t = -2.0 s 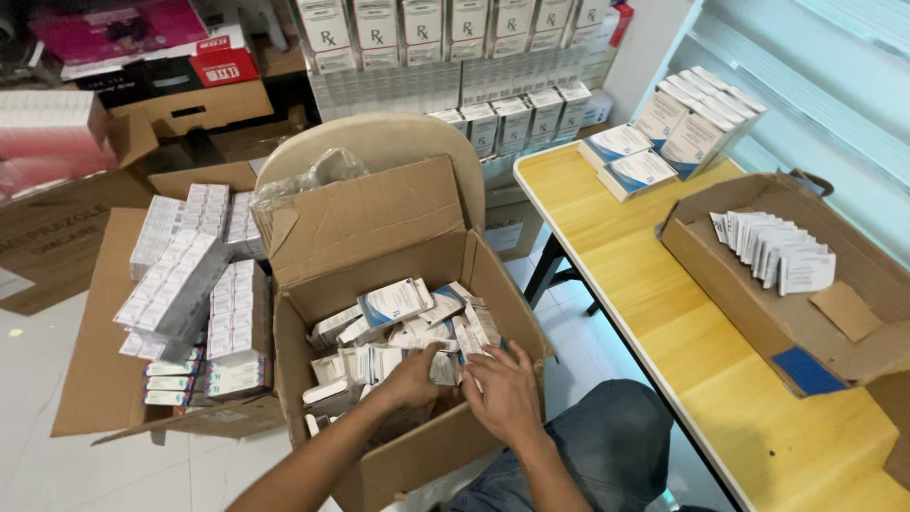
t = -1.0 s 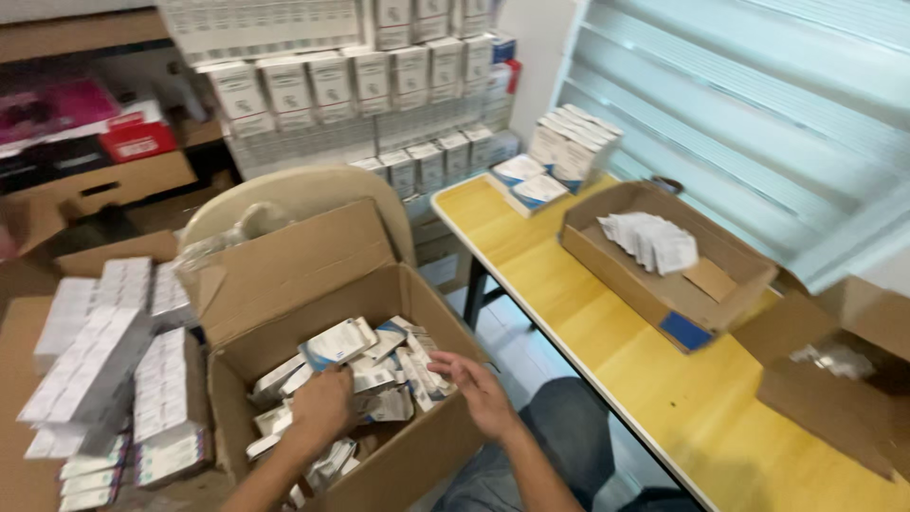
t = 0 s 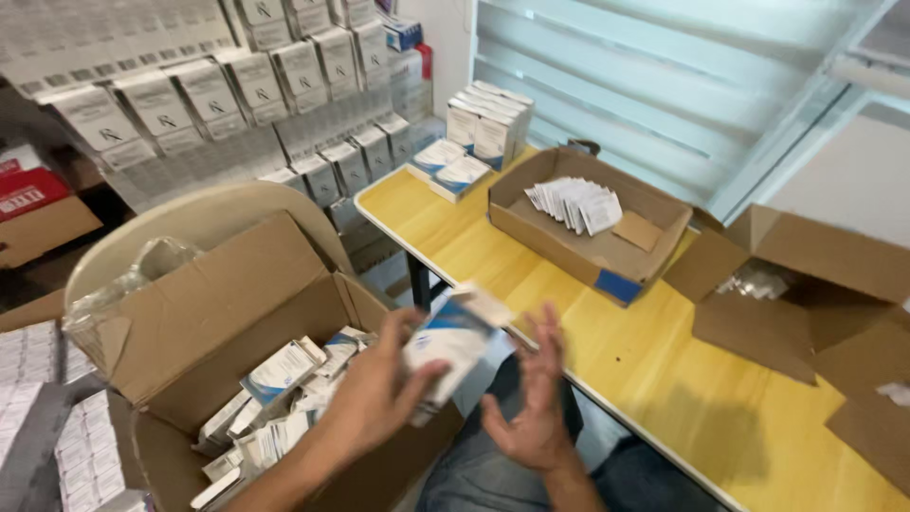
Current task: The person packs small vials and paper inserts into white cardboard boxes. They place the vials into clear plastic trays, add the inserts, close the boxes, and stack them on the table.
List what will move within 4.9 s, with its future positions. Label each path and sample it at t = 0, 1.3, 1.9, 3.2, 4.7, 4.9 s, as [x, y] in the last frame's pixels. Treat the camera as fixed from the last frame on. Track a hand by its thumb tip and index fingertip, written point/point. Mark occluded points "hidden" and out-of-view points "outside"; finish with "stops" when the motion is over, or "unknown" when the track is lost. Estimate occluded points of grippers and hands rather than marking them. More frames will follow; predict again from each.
white and blue medicine carton: [452, 346] [695, 340] [705, 367] [663, 334] [665, 342] [665, 342]
left hand: [432, 373]/[415, 328] [663, 387]/[666, 329] [639, 348]/[646, 330] [672, 405]/[640, 291] [660, 393]/[667, 329] [659, 391]/[665, 328]
right hand: [484, 395]/[527, 331] [695, 391]/[719, 366] [724, 400]/[779, 382] [674, 408]/[712, 377] [678, 402]/[691, 392] [678, 403]/[688, 395]

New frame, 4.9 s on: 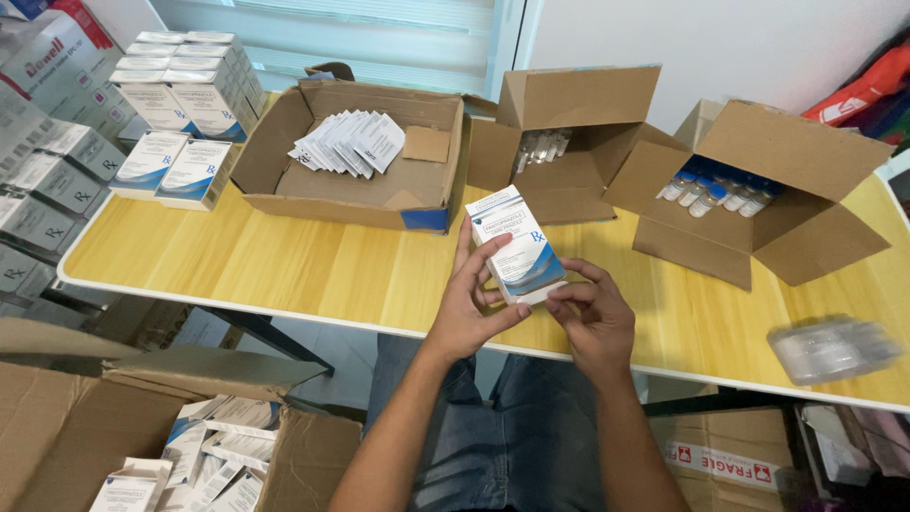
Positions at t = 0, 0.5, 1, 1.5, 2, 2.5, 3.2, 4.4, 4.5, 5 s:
white and blue medicine carton: [516, 249] [514, 250] [528, 259] [527, 255] [595, 269] [521, 263] [518, 281] [433, 293] [444, 304] [444, 304]
left hand: [526, 306]/[510, 236] [512, 301]/[511, 241] [530, 322]/[523, 241] [533, 325]/[527, 248] [542, 324]/[536, 246] [530, 300]/[521, 255] [502, 276]/[512, 272] [507, 324]/[476, 275] [592, 341]/[587, 282] [830, 424]/[839, 334]
right hand: [549, 303]/[555, 292] [540, 305]/[548, 296] [541, 307]/[561, 251] [534, 316]/[562, 252] [570, 290]/[606, 271] [521, 318]/[562, 282] [531, 309]/[556, 266] [554, 326]/[554, 307] [607, 333]/[610, 314] [834, 382]/[895, 345]

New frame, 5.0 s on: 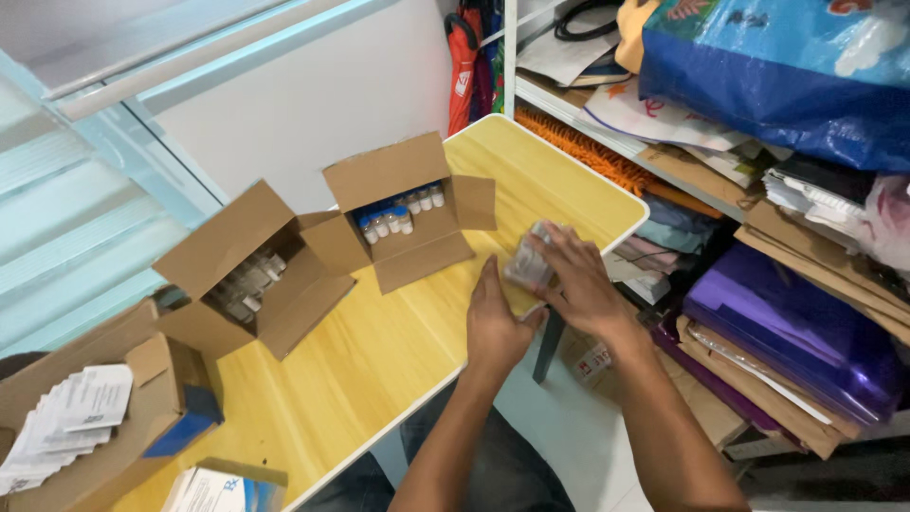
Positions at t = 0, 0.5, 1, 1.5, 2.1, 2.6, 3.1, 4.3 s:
stack of clear plastic trays: [537, 257] [529, 274] stops
left hand: [541, 314]/[494, 257] [533, 298]/[502, 259] [532, 306]/[505, 260] [533, 304]/[509, 263] [535, 314]/[529, 275] [533, 317]/[531, 276] [534, 320]/[534, 284] [534, 312]/[502, 271]
right hand: [522, 286]/[527, 236] [525, 293]/[537, 244] [525, 296]/[540, 249] [533, 294]/[540, 250] [538, 298]/[541, 271] [544, 296]/[543, 272] [545, 294]/[545, 263] [657, 245]/[637, 230]

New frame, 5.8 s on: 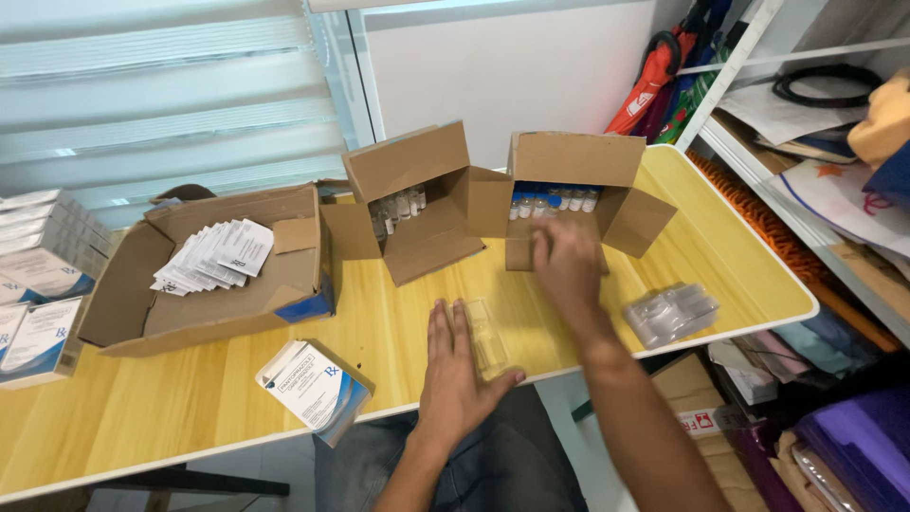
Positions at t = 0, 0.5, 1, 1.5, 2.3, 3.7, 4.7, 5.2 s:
blue-capped glass vial: hidden [552, 216] [445, 277] [412, 300] [414, 296] [422, 322] [423, 326] [430, 327]
clear glass ampoule with white label: hidden hidden hidden hidden hidden [439, 312] [478, 333] [471, 343]
left hand: [520, 376]/[453, 303] [508, 364]/[443, 301] [431, 273]/[439, 264] [401, 284]/[416, 279] [406, 284]/[416, 278] [439, 332]/[428, 299] [435, 328]/[426, 303] [443, 329]/[436, 307]
right hand: [540, 240]/[538, 230] [554, 215]/[555, 203] [446, 264]/[440, 255] [415, 233]/[415, 199] [411, 208]/[417, 190] [449, 296]/[450, 251] [482, 363]/[477, 307] [479, 374]/[472, 328]

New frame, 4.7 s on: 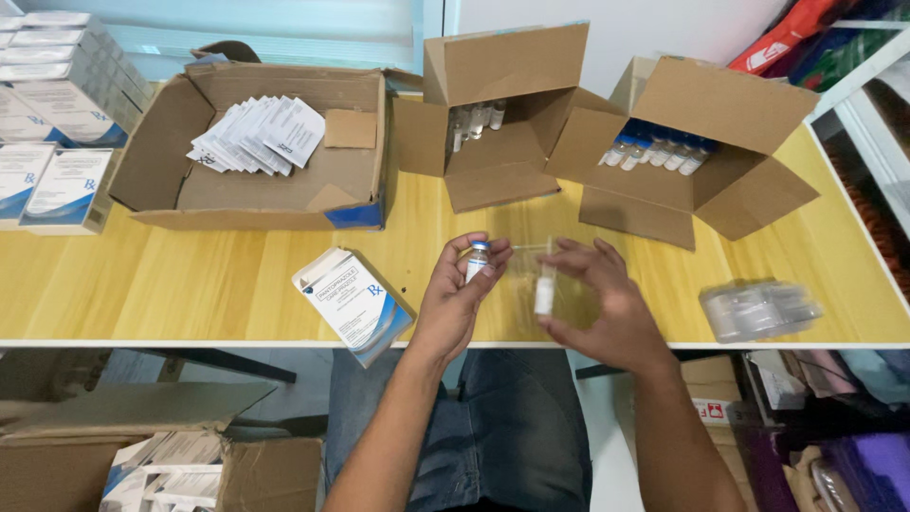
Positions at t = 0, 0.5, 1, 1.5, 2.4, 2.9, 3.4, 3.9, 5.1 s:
single clear plastic tray: [537, 284] [540, 283] [536, 271] [535, 267] [535, 267] [533, 272] [520, 274] [530, 272] [530, 272]
blue-capped glass vial: [476, 263] [484, 266] [483, 265] [513, 284] [546, 298] [545, 287] [536, 284] stops
clear glass ampoule with white label: [545, 287] [528, 294] [525, 285] [525, 286] [525, 287] [523, 286] [510, 290] [520, 285] [520, 285]
left hand: [490, 269]/[484, 238] [499, 272]/[494, 245] [498, 271]/[493, 245] [515, 295]/[514, 261] [543, 330]/[530, 268] [529, 309]/[519, 256] [509, 291]/[502, 258] [294, 142]/[303, 133] [481, 377]/[490, 372]
right hand: [542, 321]/[551, 258] [530, 329]/[533, 278] [530, 318]/[531, 289] [517, 334]/[533, 300] [535, 325]/[562, 270] [542, 314]/[546, 266] [547, 297]/[548, 269] [551, 284]/[557, 262] [534, 336]/[553, 291]

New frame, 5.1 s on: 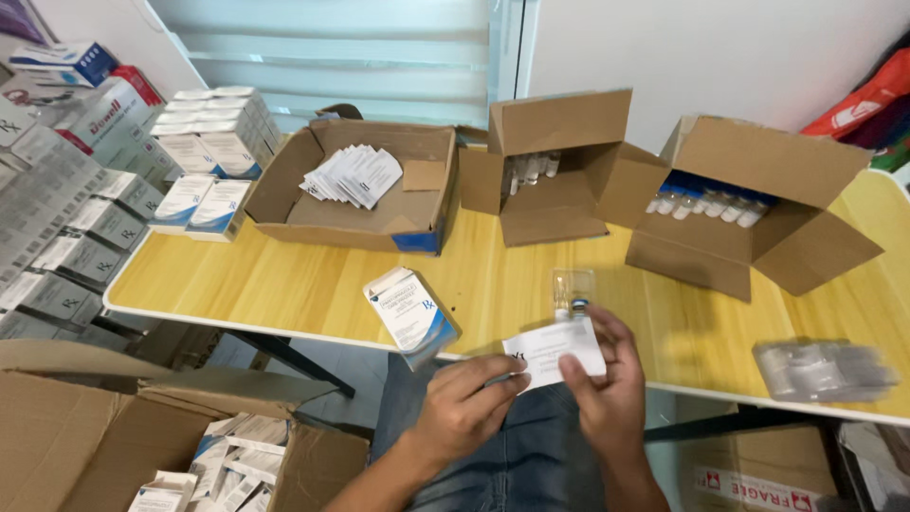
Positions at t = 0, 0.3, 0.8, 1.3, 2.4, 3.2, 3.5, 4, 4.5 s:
single clear plastic tray: [573, 302] [573, 302] [571, 307] [569, 316] [561, 312] stops
folded white Rx paper insert: [556, 353] [542, 386] [579, 320] [571, 322] [557, 315] stops
left hand: [513, 387]/[521, 381] [518, 411]/[510, 375] [568, 348]/[549, 303] [542, 342]/[551, 296] [535, 330]/[531, 292] [533, 330]/[525, 297] [536, 329]/[527, 295] [532, 334]/[527, 303] [529, 326]/[527, 299]
right hand: [568, 360]/[591, 323] [571, 377]/[574, 363] [578, 288]/[583, 283] [568, 289]/[571, 266] [584, 298]/[575, 279] [585, 281]/[578, 283] [578, 284]/[575, 283] [590, 278]/[582, 290] [574, 290]/[576, 290]

